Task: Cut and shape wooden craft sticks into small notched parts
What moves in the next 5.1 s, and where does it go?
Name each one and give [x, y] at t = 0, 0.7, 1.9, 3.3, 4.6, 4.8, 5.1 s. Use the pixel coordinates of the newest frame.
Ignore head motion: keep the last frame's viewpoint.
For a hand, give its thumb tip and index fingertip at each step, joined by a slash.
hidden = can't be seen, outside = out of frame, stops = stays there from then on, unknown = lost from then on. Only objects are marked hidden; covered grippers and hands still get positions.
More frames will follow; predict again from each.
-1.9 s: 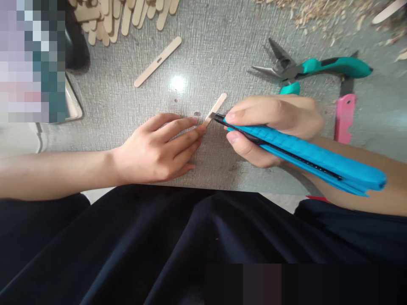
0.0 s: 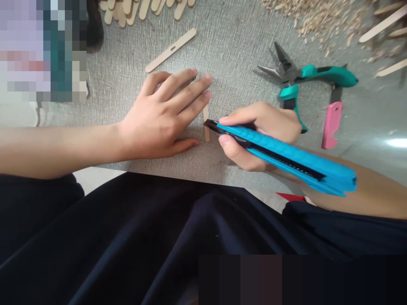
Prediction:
blue utility knife: [283, 157] [295, 149] [256, 173] [275, 158] [273, 167] stops
plain wooden craft stick: [206, 119] [210, 114] [200, 128] stops
left hand: [195, 144]/[214, 99] [193, 153]/[214, 130] [193, 119]/[184, 122] [190, 115]/[190, 118] [188, 114]/[188, 119] [189, 117]/[188, 119] [189, 119]/[187, 119]
right hand: [218, 139]/[214, 132] [228, 128]/[226, 119] [215, 158]/[210, 157] [214, 163]/[207, 140] [218, 151]/[212, 152] [222, 145]/[212, 147] [221, 147]/[209, 152]

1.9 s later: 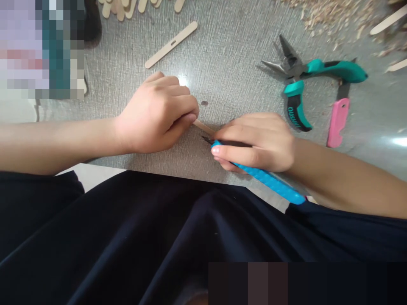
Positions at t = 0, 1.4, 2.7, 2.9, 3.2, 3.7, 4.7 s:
blue utility knife: [258, 172] [278, 157] [276, 165] [276, 166] [274, 169] [252, 174] [253, 172]
left hand: [193, 117]/[185, 120] [191, 112]/[191, 116] [189, 112]/[188, 116] [190, 114]/[188, 117] [190, 117]/[188, 117] [190, 116]/[188, 113] [194, 115]/[189, 112]
right hand: [216, 156]/[211, 155] [215, 162]/[208, 138] [220, 149]/[213, 150] [223, 143]/[213, 145] [222, 145]/[210, 151] [217, 149]/[203, 151] [214, 146]/[198, 148]

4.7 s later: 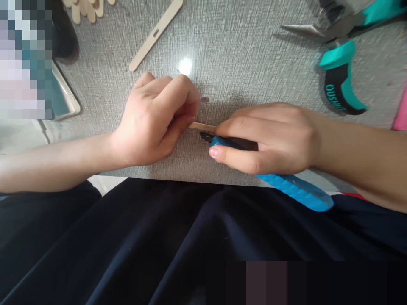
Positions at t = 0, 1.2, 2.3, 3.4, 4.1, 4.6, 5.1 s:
blue utility knife: [270, 178] hidden [279, 178] [279, 177] [286, 177] [290, 177] hidden
plain wooden craft stick: [202, 127] [202, 126] [202, 125] [202, 125] [203, 125] [203, 125] [197, 120]
left hand: [191, 118]/[185, 116] [190, 115]/[185, 112] [195, 120]/[181, 114] [189, 118]/[184, 111] [196, 122]/[182, 114] [193, 120]/[179, 111] [191, 116]/[179, 109]

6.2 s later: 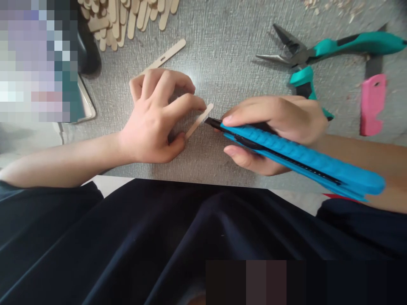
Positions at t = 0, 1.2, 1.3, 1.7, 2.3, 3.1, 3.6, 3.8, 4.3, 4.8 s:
blue utility knife: [299, 158] [299, 125] [298, 126] [298, 130] [299, 129] [303, 150] [297, 159] [278, 151] [372, 125] [356, 121]
plain wooden craft stick: [198, 122] [204, 125] [204, 125] [205, 126] [204, 127] [206, 127] [208, 107] [205, 89] [235, 15] [271, 19]
left hand: [188, 125]/[198, 108] [190, 147]/[214, 99] [189, 146]/[215, 102] [186, 147]/[214, 108] [183, 147]/[221, 107] [189, 144]/[215, 108] [199, 131]/[200, 102] [199, 112]/[185, 115] [230, 43]/[211, 68] [285, 36]/[244, 67]
right hand: [221, 148]/[218, 131] [222, 136]/[212, 132] [225, 139]/[212, 133] [229, 131]/[213, 133] [227, 132]/[214, 135] [222, 134]/[209, 141] [229, 139]/[209, 126] [222, 138]/[210, 120] [301, 95]/[331, 58] [261, 79]/[291, 51]

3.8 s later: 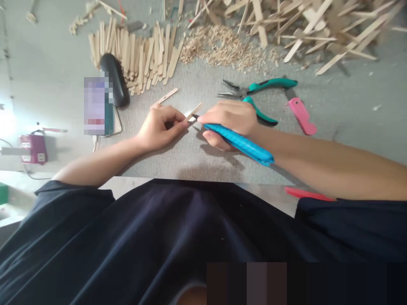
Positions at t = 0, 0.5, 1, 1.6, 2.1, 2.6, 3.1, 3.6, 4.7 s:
blue utility knife: [237, 141] [272, 119] [271, 120] [245, 105] [246, 120] [247, 124] [250, 126] [253, 130] [256, 121]
plain wooden craft stick: [193, 112] [203, 78] [215, 79] [213, 79] [224, 89] [226, 92] [226, 92] [224, 95] [226, 93]
left hand: [190, 125]/[182, 129] [203, 89]/[195, 101] [220, 86]/[210, 99] [217, 84]/[214, 101] [221, 96]/[221, 108] [223, 100]/[223, 110] [223, 100]/[222, 110] [220, 107]/[222, 112] [224, 104]/[221, 119]
right hand: [203, 137]/[194, 126] [230, 107]/[237, 92] [220, 104]/[228, 91] [243, 82]/[245, 87] [217, 101]/[226, 113] [217, 101]/[225, 111] [216, 100]/[224, 111] [214, 100]/[226, 114] [219, 91]/[229, 113]

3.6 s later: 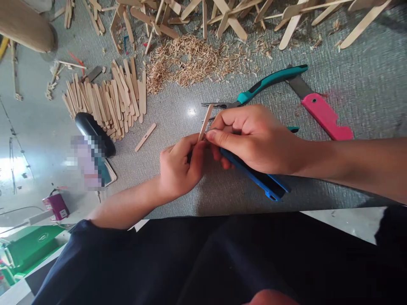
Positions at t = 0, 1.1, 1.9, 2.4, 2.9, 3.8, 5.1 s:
blue utility knife: [251, 173] [250, 169] [244, 168] [245, 168] [246, 169] [257, 176] [244, 167]
left hand: [204, 142]/[210, 141] [206, 142]/[209, 155] [207, 140]/[213, 147] [207, 140]/[213, 146] [206, 140]/[212, 145] [204, 150]/[209, 150] [209, 143]/[210, 152]
right hand: [191, 143]/[214, 149] [190, 144]/[215, 151] [193, 144]/[214, 149] [192, 141]/[215, 148] [193, 140]/[213, 147] [191, 142]/[219, 156] [192, 147]/[214, 152]

